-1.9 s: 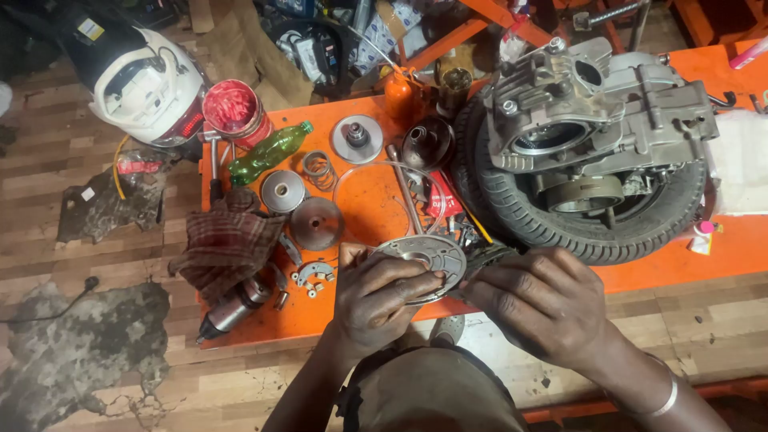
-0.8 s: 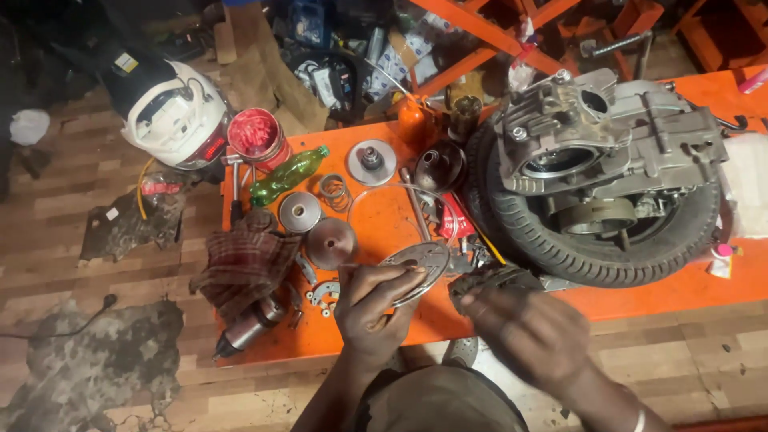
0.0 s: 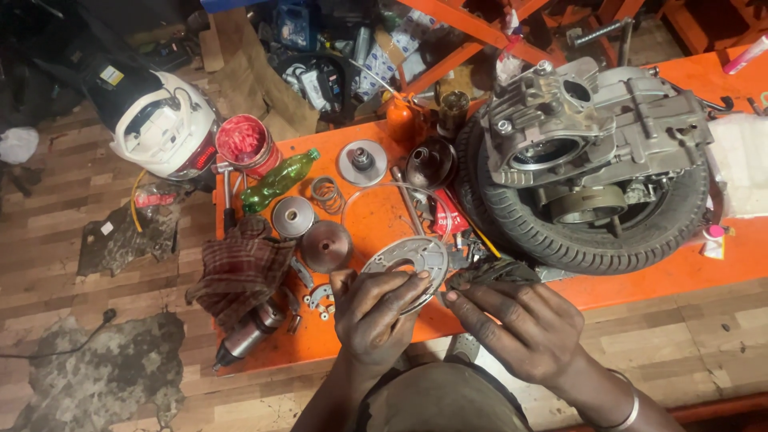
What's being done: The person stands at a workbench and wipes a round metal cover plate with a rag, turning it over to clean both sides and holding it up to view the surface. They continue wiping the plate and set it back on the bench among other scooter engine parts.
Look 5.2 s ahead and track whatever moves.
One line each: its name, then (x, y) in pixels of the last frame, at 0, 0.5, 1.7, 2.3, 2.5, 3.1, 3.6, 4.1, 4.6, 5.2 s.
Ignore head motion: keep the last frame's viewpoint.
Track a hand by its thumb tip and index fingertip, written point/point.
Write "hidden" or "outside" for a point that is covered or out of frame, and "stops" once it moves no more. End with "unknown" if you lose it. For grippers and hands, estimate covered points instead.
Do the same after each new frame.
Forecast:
round metal cover plate: (404, 274) (413, 280) (413, 281) (406, 279) (407, 282) (417, 285) (410, 288) stops
small metal scraper blade: (442, 296) (461, 292) (454, 306) (441, 317) (448, 312) (448, 317) (449, 322) (453, 317) (452, 327) (457, 310)
left hand: (424, 291)/(424, 275) (430, 298)/(427, 285) (427, 300)/(423, 287) (435, 302)/(432, 286) (433, 304)/(433, 288) (434, 301)/(429, 293) (438, 306)/(436, 292) stops
right hand: (467, 314)/(452, 288) (466, 294)/(473, 279) (462, 310)/(470, 269) (468, 329)/(452, 306) (471, 324)/(461, 302) (513, 275)/(507, 263) (472, 336)/(464, 316) (481, 333)/(465, 313) (482, 337)/(466, 320) (479, 322)/(474, 311)

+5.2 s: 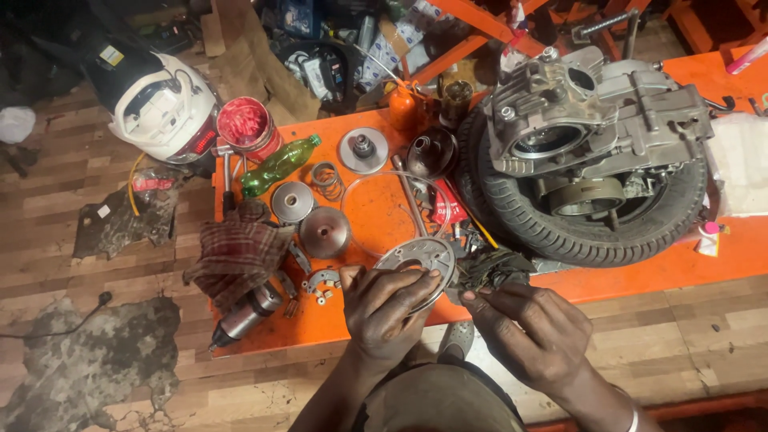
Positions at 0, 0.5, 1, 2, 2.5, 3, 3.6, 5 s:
round metal cover plate: (413, 275) (415, 273) (417, 269) (427, 268) (423, 272) (418, 269) (401, 264) (403, 262)
small metal scraper blade: (455, 294) hidden hidden hidden (476, 253) hidden hidden hidden
left hand: (438, 287)/(437, 274) (441, 288)/(440, 275) (446, 291)/(446, 281) (435, 282)/(423, 274) (429, 284)/(413, 282) (413, 285)/(408, 271) (424, 284)/(421, 266) (425, 275)/(420, 261)
right hand: (476, 306)/(472, 295) (481, 309)/(480, 297) (470, 295)/(470, 286) (485, 283)/(492, 275) (486, 248)/(486, 246) (461, 272)/(456, 252) (447, 308)/(439, 292) (452, 298)/(455, 287)

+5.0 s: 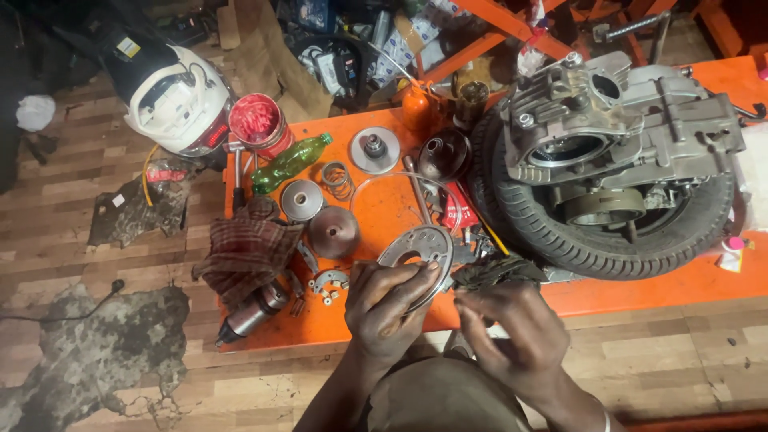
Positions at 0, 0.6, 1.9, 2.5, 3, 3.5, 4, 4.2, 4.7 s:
round metal cover plate: (415, 266) (416, 267) (436, 279) (446, 266) (443, 261) (452, 273) (450, 281) (449, 270) (450, 274)
small metal scraper blade: hidden hidden (477, 237) hidden hidden (485, 253) (489, 253) (482, 263) (475, 289)
left hand: (437, 280)/(433, 267) (438, 281)/(434, 266) (425, 299)/(398, 304) (450, 279)/(452, 245) (443, 273)/(453, 240) (455, 287)/(454, 277) (449, 296)/(445, 295) (451, 292)/(432, 293) (458, 286)/(438, 291)
right hand: (464, 304)/(468, 293) (461, 297)/(466, 284) (495, 236)/(489, 232) (483, 261)/(488, 256) (467, 296)/(472, 288) (498, 257)/(497, 245) (513, 253)/(504, 245) (511, 268)/(509, 258) (493, 294)/(494, 281)

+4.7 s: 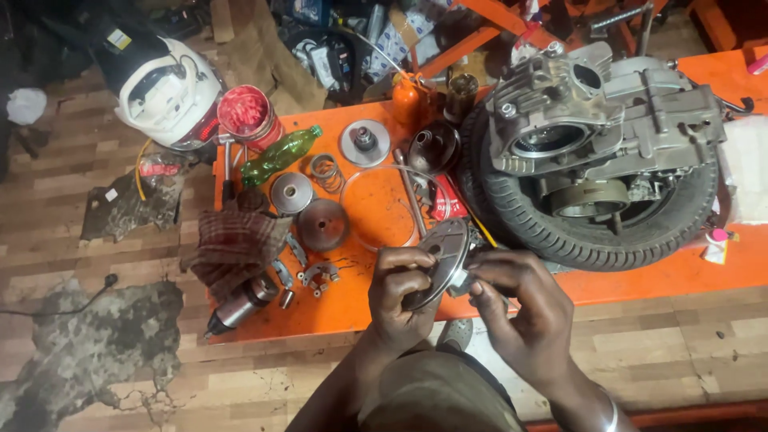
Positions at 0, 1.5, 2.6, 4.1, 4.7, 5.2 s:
small metal scraper blade: (460, 278) (450, 288) stops
left hand: (443, 276)/(424, 280) (441, 282)/(434, 272) stops
right hand: (477, 283)/(478, 271) (472, 316)/(470, 294) (478, 287)/(488, 278) (481, 300)/(477, 283) (484, 304)/(484, 284) (483, 308)/(481, 289)

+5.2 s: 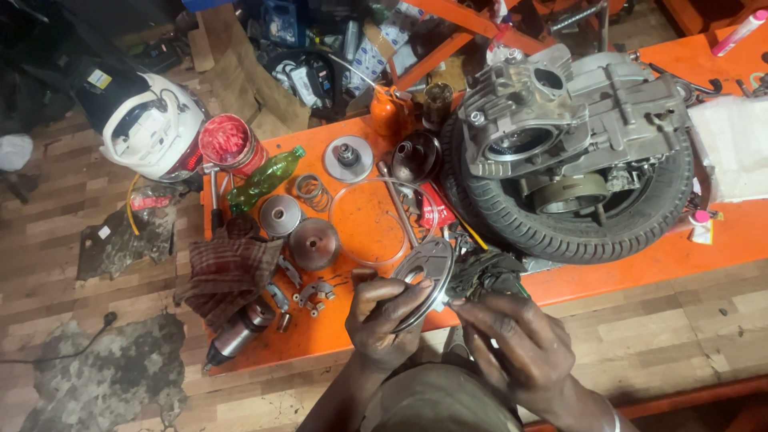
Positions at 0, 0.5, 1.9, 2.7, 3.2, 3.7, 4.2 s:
round metal cover plate: (420, 283) (421, 283) (422, 281) (422, 278) (416, 266) (290, 313) (217, 298)
red checked rag: (229, 276) (229, 276) (229, 276) (229, 276) (229, 276) (229, 276) (247, 238)
small metal scraper blade: (440, 301) (442, 300) (445, 299) (457, 258) (427, 294) hidden hidden
left hand: (432, 296)/(423, 284) (432, 298)/(425, 284) (435, 289)/(429, 280) (425, 288)/(424, 264) (422, 288)/(420, 262) (284, 319)/(280, 304) (224, 310)/(209, 287)
right hand: (470, 319)/(465, 301) (470, 323)/(466, 302) (470, 327)/(468, 310) (470, 265)/(470, 254) (442, 305)/(434, 290) (413, 249)/(415, 240) (284, 236)/(291, 220)

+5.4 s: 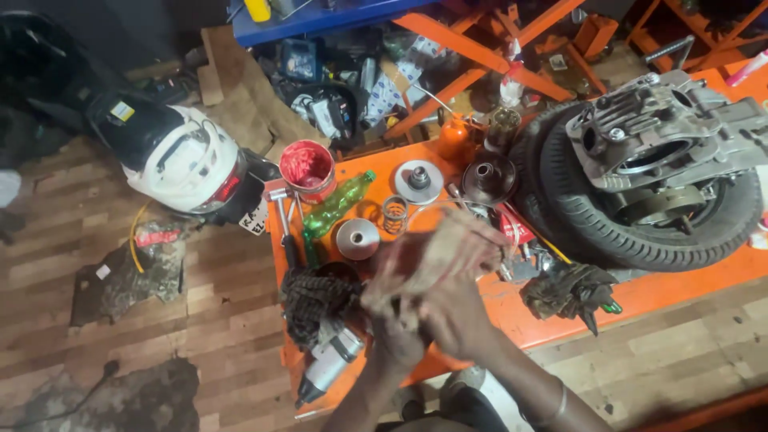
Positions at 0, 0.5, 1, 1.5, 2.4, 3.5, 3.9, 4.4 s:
round metal cover plate: hidden (439, 270) (445, 268) (450, 267) (433, 273) (432, 256) (438, 244) (440, 240)
red checked rag: (434, 264) (535, 237) (464, 255) (444, 258) (480, 264) (492, 251) (484, 259) (476, 319)
left hand: (433, 299)/(417, 278) (433, 287)/(443, 263) (446, 269)/(454, 245) (460, 287)/(466, 263) (428, 271)/(432, 268) (432, 250)/(435, 245) (417, 234)/(428, 234) (415, 224)/(417, 217)
right hand: (438, 283)/(408, 269) (590, 231)/(544, 215) (464, 229)/(461, 209) (453, 227)/(426, 225) (472, 236)/(458, 245) (463, 232)/(463, 211) (506, 239)/(495, 209) (481, 313)/(480, 299)

